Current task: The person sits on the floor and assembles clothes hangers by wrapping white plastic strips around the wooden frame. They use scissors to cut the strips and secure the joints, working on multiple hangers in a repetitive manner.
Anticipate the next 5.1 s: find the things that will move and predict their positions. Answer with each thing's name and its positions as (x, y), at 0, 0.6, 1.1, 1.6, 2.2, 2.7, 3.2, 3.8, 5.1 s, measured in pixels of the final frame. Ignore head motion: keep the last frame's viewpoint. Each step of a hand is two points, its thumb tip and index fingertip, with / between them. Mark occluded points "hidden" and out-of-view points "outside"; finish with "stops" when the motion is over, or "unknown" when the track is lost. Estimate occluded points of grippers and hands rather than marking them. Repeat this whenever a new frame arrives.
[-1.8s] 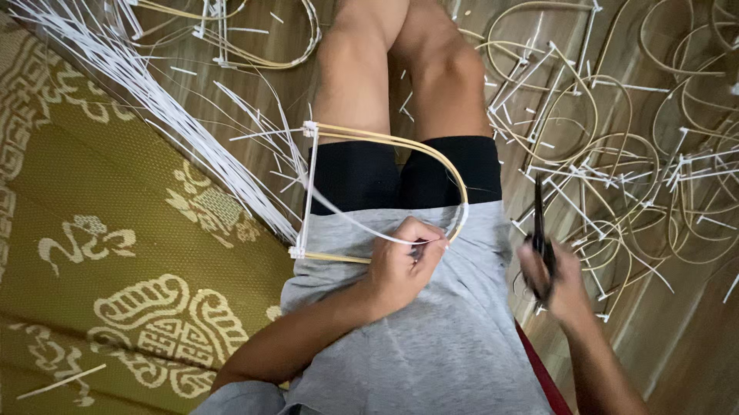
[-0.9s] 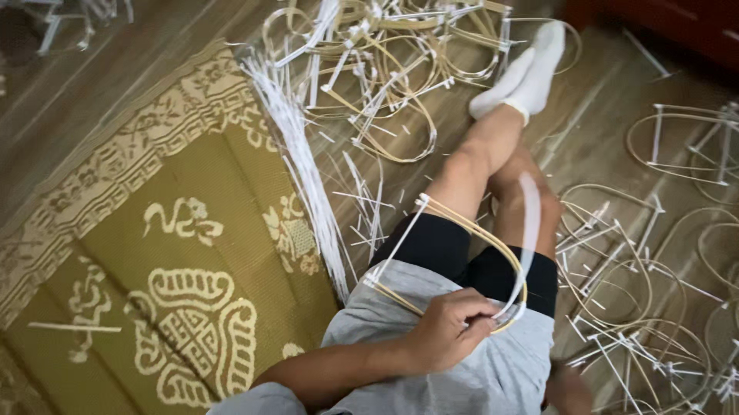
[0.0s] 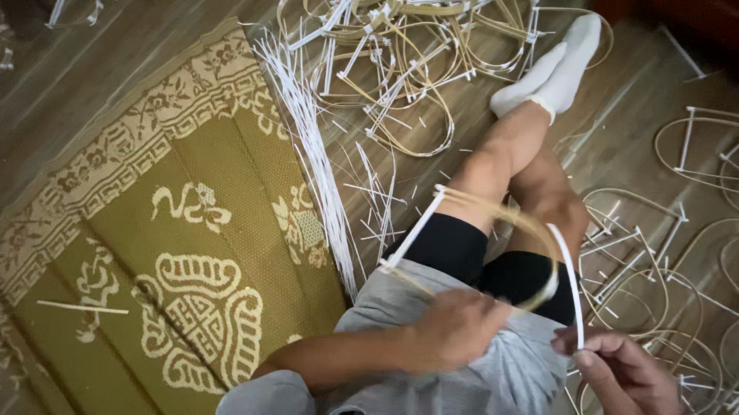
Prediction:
curved wooden hanger frame: (525, 227) (550, 297) (550, 306) (545, 304) (533, 283) (544, 295) (542, 310) (538, 314) (536, 292)
white plastic strip: (573, 282) (517, 290) (594, 398) (554, 373) (517, 349) (515, 330) (509, 328) (503, 335) (498, 313)
left hand: (494, 327)/(498, 313) (498, 300)/(486, 320) (499, 309)/(496, 324) (495, 308)/(481, 327) (481, 284)/(478, 302) (494, 299)/(482, 315) (494, 317)/(479, 328) (487, 316)/(482, 326) (484, 299)/(479, 315)
right hand: (592, 354)/(584, 349) (552, 357)/(550, 352) outside outside (582, 406)/(575, 401) (535, 360)/(533, 336) (530, 351)/(518, 353) (523, 359)/(515, 366) (515, 330)/(511, 329)

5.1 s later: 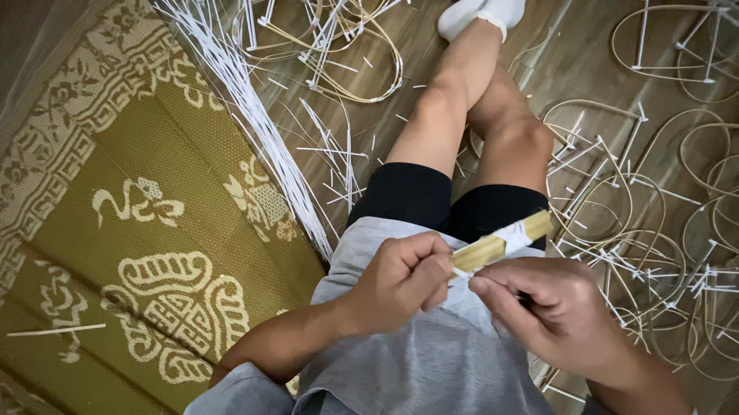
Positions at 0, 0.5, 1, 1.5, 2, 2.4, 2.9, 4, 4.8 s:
curved wooden hanger frame: (499, 243) (496, 234) (494, 237) (495, 237) (495, 244) (499, 232) (537, 258) (497, 227) (499, 235)
white plastic strip: (463, 274) (458, 268) (460, 270) (459, 270) (457, 277) (462, 265) (471, 245) (416, 341) (432, 311)
left hand: (447, 263)/(444, 279) (445, 257)/(440, 272) (445, 260)/(438, 280) (443, 258)/(438, 280) (442, 263)/(437, 286) (437, 248)/(435, 276) (470, 266)/(471, 294) (447, 240)/(449, 259) (448, 248)/(441, 274)
right hand: (482, 289)/(478, 288) (475, 279)/(471, 273) (476, 283)/(473, 278) (474, 280)/(471, 276) (470, 280)/(467, 278) (485, 270)/(478, 267) (461, 220)/(458, 215) (446, 299)/(438, 282) (464, 291)/(462, 277)

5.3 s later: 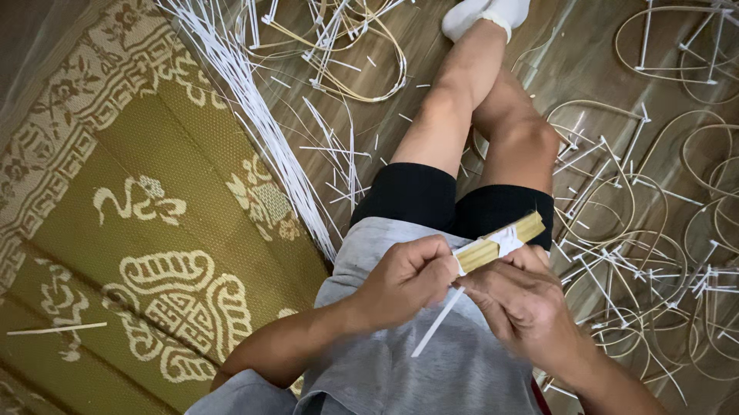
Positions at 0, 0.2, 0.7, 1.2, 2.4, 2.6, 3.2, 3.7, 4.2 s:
curved wooden hanger frame: (498, 243) (492, 239) (482, 232) (485, 234) (484, 227) (496, 240) (484, 228) (499, 240) (492, 235)
white plastic strip: (441, 317) (436, 315) (483, 326) (460, 276) (460, 271) (459, 274) (482, 321) (460, 258) (436, 242)
left hand: (451, 261)/(441, 282) (450, 258)/(443, 278) (440, 254)/(436, 273) (437, 259)/(436, 276) (437, 252)/(444, 267) (449, 260)/(444, 278) (443, 251)/(435, 269) (445, 262)/(445, 283) (441, 259)/(446, 277)
right hand: (465, 293)/(459, 276) (474, 307)/(467, 292) (498, 311)/(499, 271) (476, 283)/(468, 285) (476, 323)/(473, 301) (478, 313)/(470, 294) (460, 295)/(460, 266) (452, 226)/(446, 223) (439, 236)/(432, 221)

